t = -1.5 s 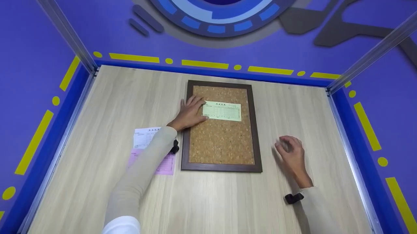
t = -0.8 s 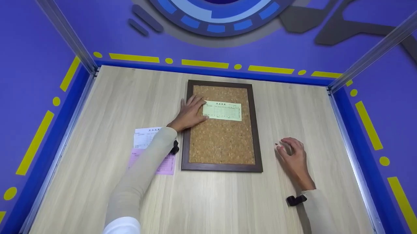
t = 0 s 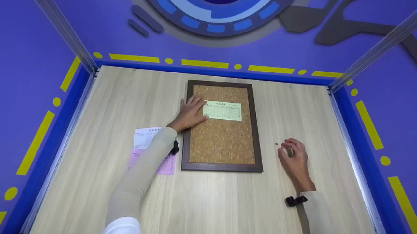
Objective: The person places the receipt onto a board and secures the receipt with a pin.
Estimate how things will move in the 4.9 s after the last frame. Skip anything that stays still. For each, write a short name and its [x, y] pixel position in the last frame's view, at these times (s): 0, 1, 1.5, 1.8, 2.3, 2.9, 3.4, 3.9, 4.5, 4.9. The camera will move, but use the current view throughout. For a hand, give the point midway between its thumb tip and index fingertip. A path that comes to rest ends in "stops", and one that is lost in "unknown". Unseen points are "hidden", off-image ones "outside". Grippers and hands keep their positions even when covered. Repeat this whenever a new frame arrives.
red push pin: [282, 146] [282, 147] [282, 147] [282, 147] [282, 147] [282, 147] [283, 145] [283, 135] [278, 129] [274, 126]
right hand: [283, 149] [284, 150] [283, 150] [285, 150] [285, 150] [285, 149] [286, 147] [285, 140] [281, 133] [277, 129]

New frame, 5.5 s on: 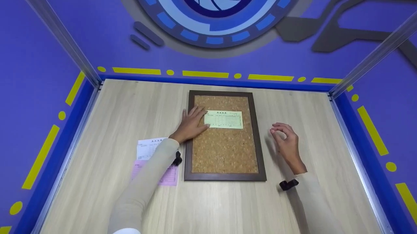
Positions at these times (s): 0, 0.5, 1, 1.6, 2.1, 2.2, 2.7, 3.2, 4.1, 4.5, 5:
red push pin: [271, 130] [268, 127] [261, 126] [252, 125] [248, 125] [247, 124] [244, 123] [240, 122] [235, 120] [233, 119] [231, 118]
right hand: [274, 133] [270, 130] [263, 129] [254, 128] [250, 128] [249, 128] [246, 127] [243, 125] [237, 123] [235, 123] [233, 122]

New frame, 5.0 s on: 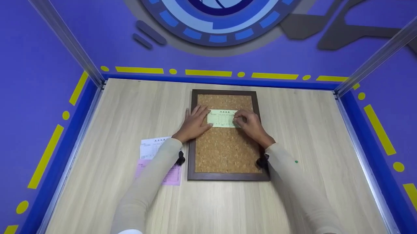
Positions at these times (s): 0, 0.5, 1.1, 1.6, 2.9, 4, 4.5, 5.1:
red push pin: [234, 118] [231, 116] [228, 115] [225, 112] stops
right hand: [236, 121] [233, 120] [230, 118] [227, 115] [231, 114] [230, 114] [226, 113] [226, 113]

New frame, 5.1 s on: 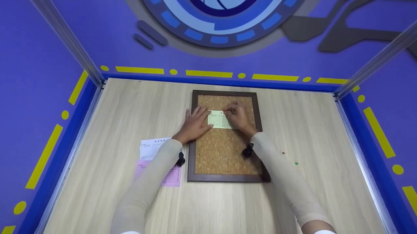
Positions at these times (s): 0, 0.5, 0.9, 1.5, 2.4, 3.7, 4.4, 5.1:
right hand: [227, 114] [226, 114] [226, 114] [227, 114] [227, 114] [234, 112] [245, 119] [254, 129]

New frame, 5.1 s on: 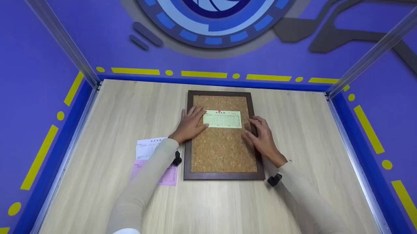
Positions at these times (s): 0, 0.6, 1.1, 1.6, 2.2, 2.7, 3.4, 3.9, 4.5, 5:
left hand: [210, 120] [210, 120] [210, 120] [210, 120] [209, 120] [209, 120] [207, 118] [202, 119] [194, 123] [186, 127]
right hand: [249, 127] [251, 136] [254, 139] [257, 140] stops

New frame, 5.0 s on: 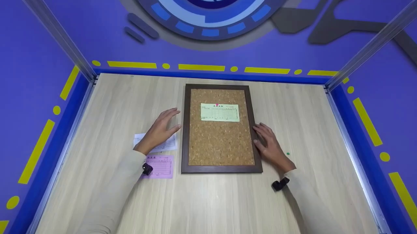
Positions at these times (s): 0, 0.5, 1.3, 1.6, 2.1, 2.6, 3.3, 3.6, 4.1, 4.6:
white receipt: [164, 144] [164, 144] [164, 144] [164, 144] [164, 144] [164, 144] [164, 144] [155, 142] stops
left hand: [183, 121] [175, 124] [159, 133] [155, 135] [149, 138] [143, 139] [139, 139] stops

